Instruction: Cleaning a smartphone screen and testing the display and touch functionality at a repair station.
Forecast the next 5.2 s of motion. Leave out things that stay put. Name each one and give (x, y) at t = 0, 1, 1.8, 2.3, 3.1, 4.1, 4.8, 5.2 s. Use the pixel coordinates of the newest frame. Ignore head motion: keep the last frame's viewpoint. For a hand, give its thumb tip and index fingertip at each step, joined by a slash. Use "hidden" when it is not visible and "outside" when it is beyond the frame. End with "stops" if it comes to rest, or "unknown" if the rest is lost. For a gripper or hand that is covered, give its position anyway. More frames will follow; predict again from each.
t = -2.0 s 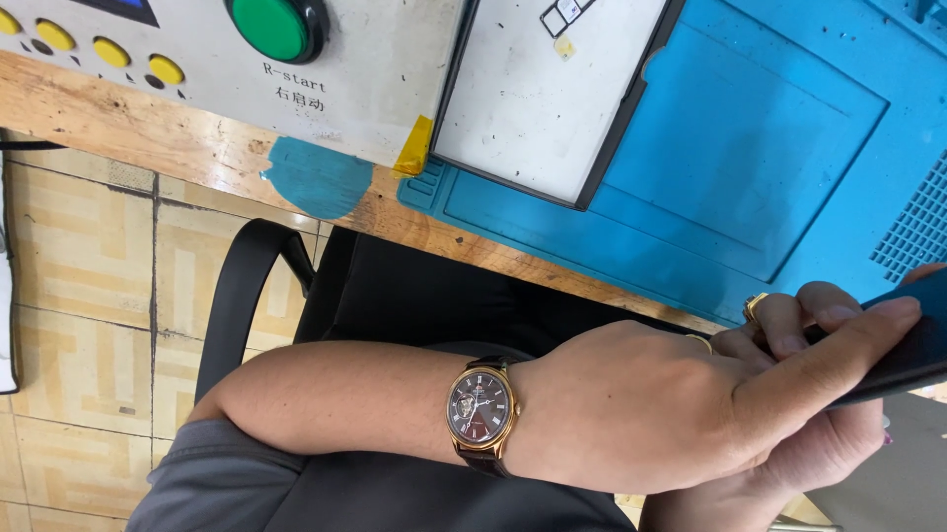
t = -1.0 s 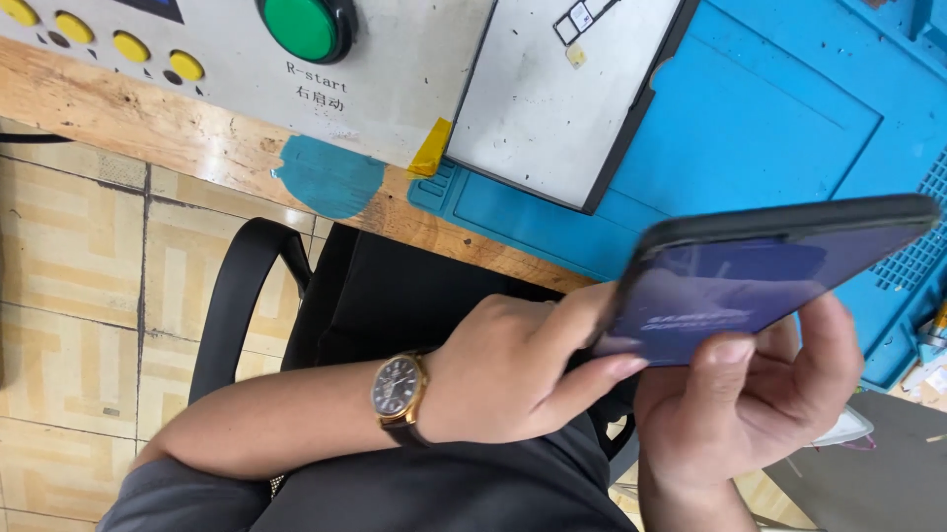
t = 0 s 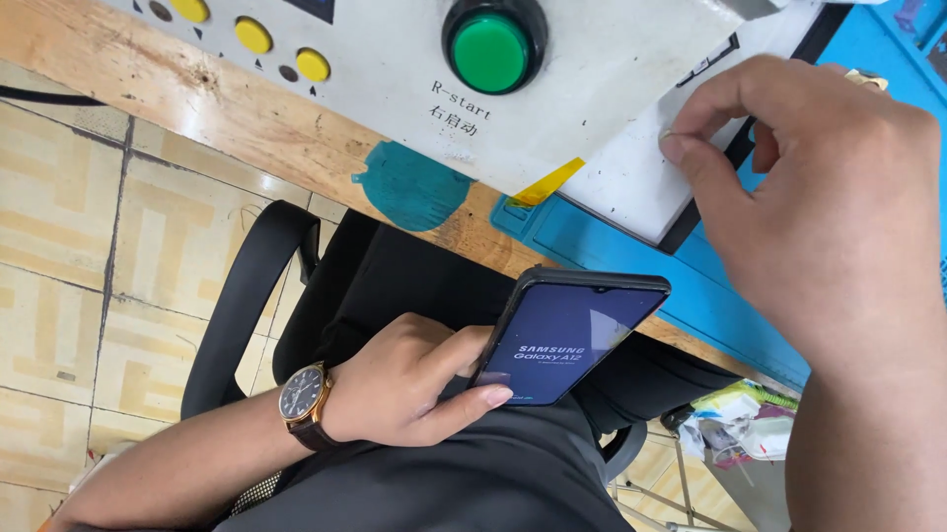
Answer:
black Samsung smartphone: (565, 337) (550, 324) (548, 315) (552, 318) (555, 324) (690, 404) (731, 395) (709, 382)
left hand: (499, 396)/(503, 347) (482, 383)/(489, 331) (480, 374)/(487, 323) (480, 373)/(489, 322) (486, 381)/(496, 325) (590, 427)/(604, 394) (656, 411)/(695, 393) (650, 388)/(701, 387)
right hand: (683, 142)/(689, 131) (708, 72)/(723, 42) (730, 72)/(723, 49) (728, 78)/outside (734, 86)/(766, 18) (852, 384)/(816, 337) (842, 408)/(821, 366) (809, 442)/(767, 374)

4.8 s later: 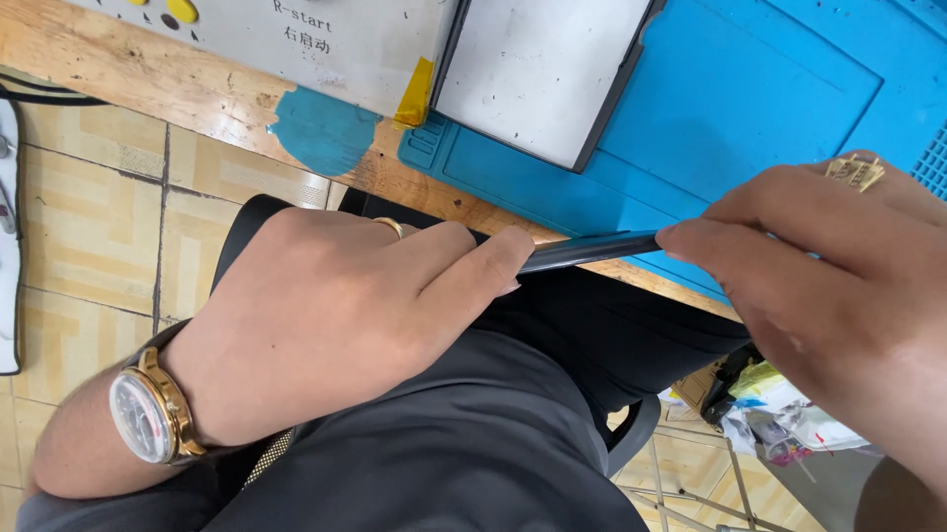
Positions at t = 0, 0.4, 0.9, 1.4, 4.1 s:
black Samsung smartphone: (570, 253) (566, 256) (586, 244) (574, 237) (728, 141)
left hand: (481, 265)/(507, 237) (473, 242)/(516, 233) (475, 236)/(496, 214) (504, 230)/(506, 202) (692, 210)/(696, 199)
right hand: (704, 265)/(672, 222) (710, 327)/(644, 252) (655, 256)/(727, 223) (653, 275)/(672, 223) unknown

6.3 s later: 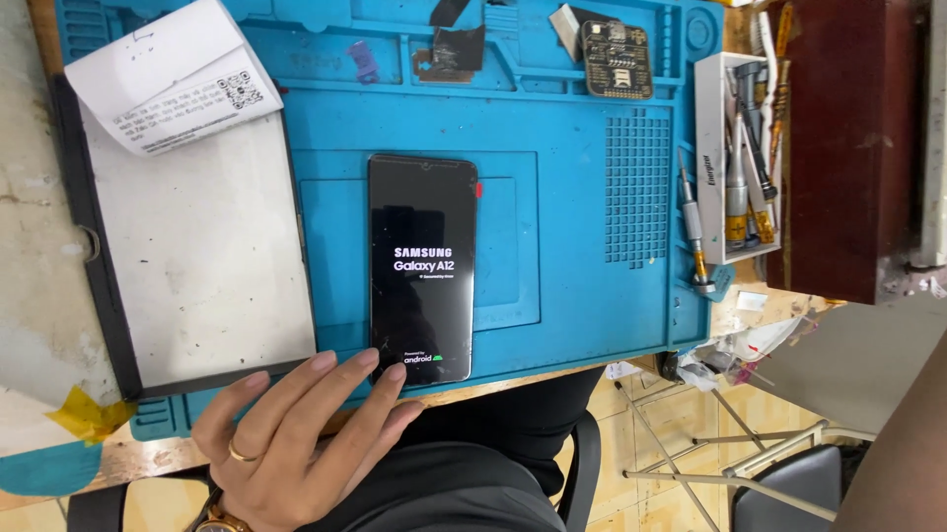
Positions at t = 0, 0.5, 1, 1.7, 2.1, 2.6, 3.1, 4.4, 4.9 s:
small white cleaning wipe: hidden (400, 337) (359, 230) (341, 286) (349, 234) (363, 240) (399, 346) (407, 374) (394, 323)
left hand: (422, 396)/(395, 370) (355, 450)/(349, 398) (358, 441)/(348, 358) (344, 462)/(339, 416) (347, 461)/(342, 417) (318, 465)/(339, 430) (362, 385)/(308, 365) (381, 351)/(322, 357) outside/(301, 446)

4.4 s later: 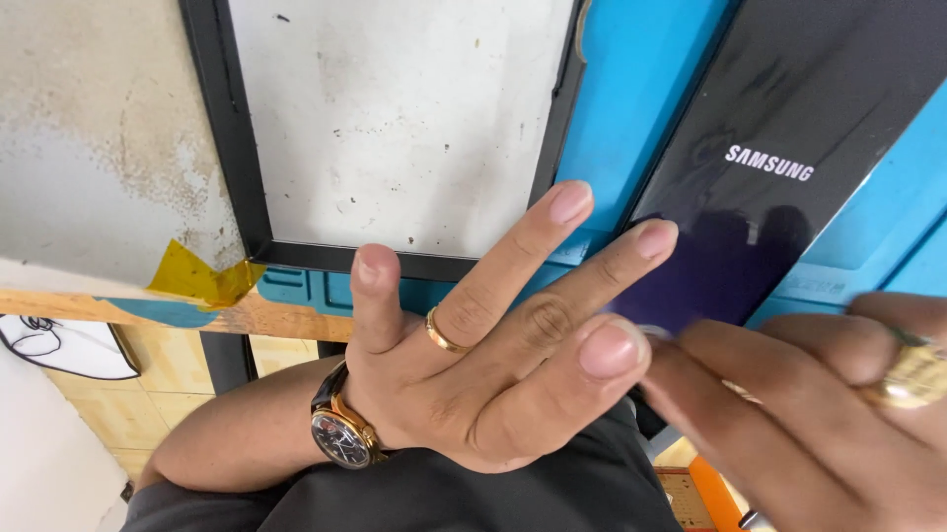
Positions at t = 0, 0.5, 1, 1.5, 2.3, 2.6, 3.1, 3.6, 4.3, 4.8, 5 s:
small white cleaning wipe: (653, 332) (678, 246) (708, 143) (748, 7) outside (861, 253) (907, 179) (909, 155) (791, 306) (674, 367) (681, 361)
left hand: (653, 301)/(625, 339) outside/(462, 378) (596, 398)/(604, 353) (667, 481)/(682, 331) (754, 474)/(715, 349) (753, 447)/(757, 280) (744, 418)/(770, 298) (720, 380)/(755, 301) (706, 312)/(773, 298) (645, 320)/(708, 274) (682, 301)/(697, 275)

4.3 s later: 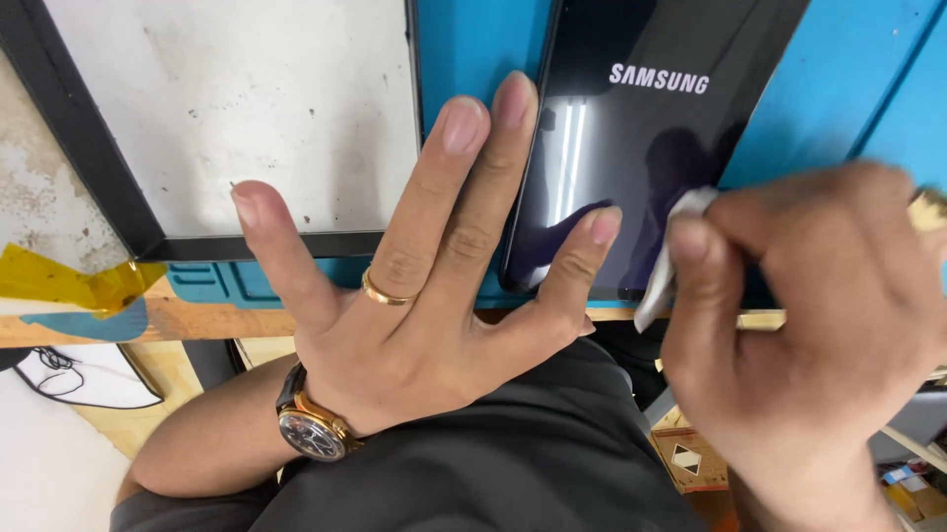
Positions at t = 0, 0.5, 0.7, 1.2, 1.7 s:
small white cleaning wipe: (678, 229) (574, 307) (591, 303) (578, 306) (822, 328)
left hand: (584, 245)/(610, 214) (508, 259)/(552, 201) (552, 235)/(550, 205) (528, 232)/(544, 204) (529, 233)/(566, 186)
right hand: (693, 216)/(704, 226) (605, 316)/(580, 297) (604, 316)/(608, 304) (589, 293)/(599, 280) (817, 358)/(779, 330)

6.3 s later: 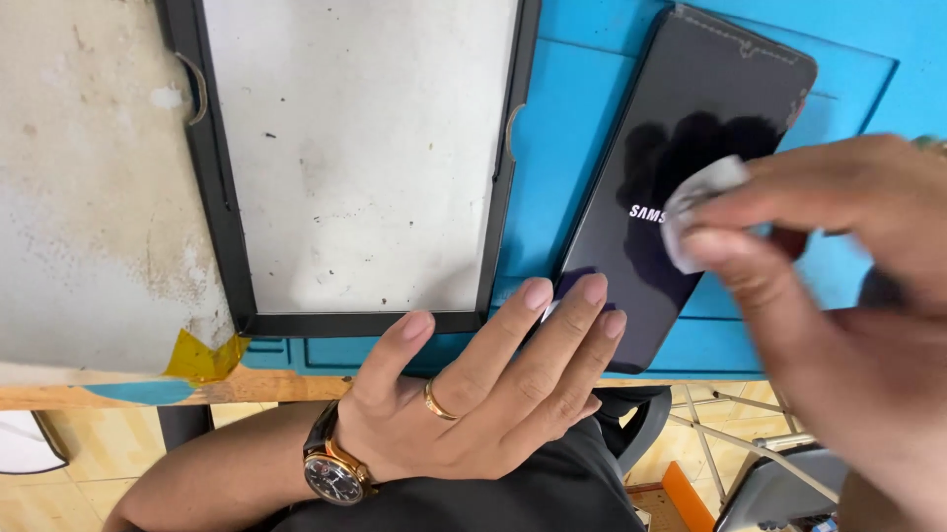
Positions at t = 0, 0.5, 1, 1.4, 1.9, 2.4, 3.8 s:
small white cleaning wipe: hidden hidden (809, 124) (791, 237) (770, 247) (769, 295) (847, 340)
left hand: (604, 377)/(616, 306) (618, 405)/(624, 296) (652, 402)/(660, 324) (674, 392)/(686, 314) (676, 384)/(677, 301) (685, 377)/(678, 298) (650, 430)/(636, 371)

